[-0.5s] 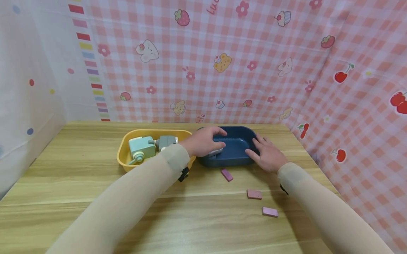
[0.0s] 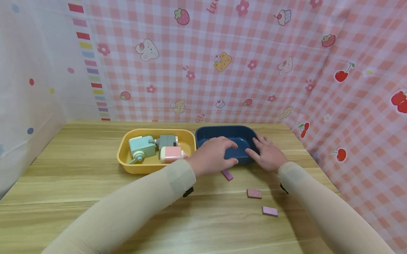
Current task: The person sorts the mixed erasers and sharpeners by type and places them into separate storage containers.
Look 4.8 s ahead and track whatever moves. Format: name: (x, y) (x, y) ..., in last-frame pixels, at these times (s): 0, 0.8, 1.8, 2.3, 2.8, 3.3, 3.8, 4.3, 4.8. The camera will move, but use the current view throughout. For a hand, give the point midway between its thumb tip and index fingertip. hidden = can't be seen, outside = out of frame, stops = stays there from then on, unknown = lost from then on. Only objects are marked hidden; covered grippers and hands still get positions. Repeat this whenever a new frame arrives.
magenta eraser: (228, 175) (228, 175) (229, 178) (229, 182) (228, 183) (228, 182) (230, 180) (233, 173) (232, 164)
left hand: (236, 154) (230, 174) (226, 182) (224, 183) (225, 181) (225, 180) (229, 179) (233, 173) (231, 164)

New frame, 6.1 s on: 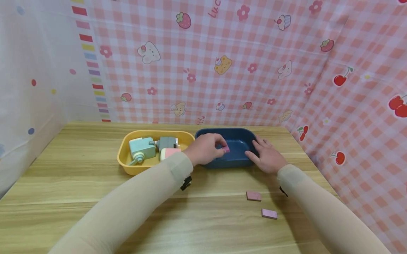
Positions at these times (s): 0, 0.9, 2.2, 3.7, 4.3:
magenta eraser: (226, 150) (221, 145) (218, 158) stops
left hand: (225, 149) (221, 145) (219, 141) unknown

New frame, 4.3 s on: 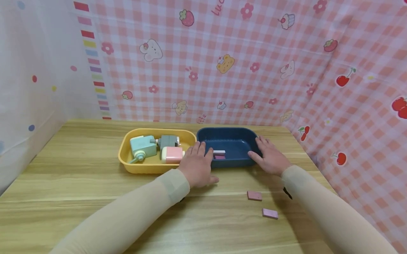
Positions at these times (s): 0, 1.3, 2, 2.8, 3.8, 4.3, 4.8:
dusty pink eraser: (254, 195) (254, 195) (251, 194) (251, 193) (246, 178) (244, 167) (243, 158)
right hand: (249, 144) (245, 192) (245, 195) (246, 193) (241, 178) (240, 167) (239, 159)

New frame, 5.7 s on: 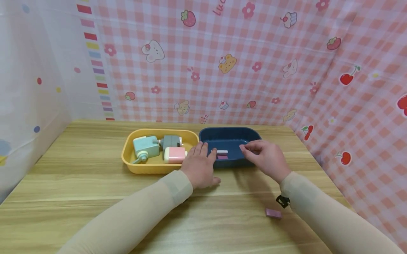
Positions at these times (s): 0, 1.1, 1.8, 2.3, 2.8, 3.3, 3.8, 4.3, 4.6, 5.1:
dusty pink eraser: (242, 147) (240, 141) (239, 141) (238, 141) (236, 152) (242, 157) stops
right hand: (238, 149) (237, 142) (236, 142) (235, 142) (236, 144) (240, 144) (248, 161) (259, 197) (262, 208) (263, 210)

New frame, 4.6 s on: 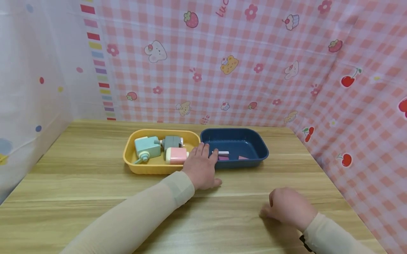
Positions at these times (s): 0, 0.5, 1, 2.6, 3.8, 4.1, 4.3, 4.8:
light lilac eraser: hidden hidden hidden (261, 188) (247, 164) (247, 160) (246, 159) (246, 155)
right hand: (264, 209) (265, 211) (264, 211) (251, 188) (243, 165) (243, 161) (243, 159) (242, 156)

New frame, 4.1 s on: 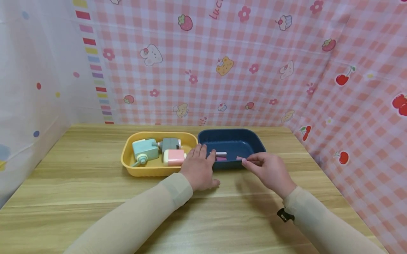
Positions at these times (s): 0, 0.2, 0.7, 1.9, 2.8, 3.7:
light lilac eraser: (244, 160) (243, 159) (243, 155) (239, 144) (237, 142) hidden
right hand: (241, 161) (241, 159) (239, 156) (235, 144) (233, 142) unknown

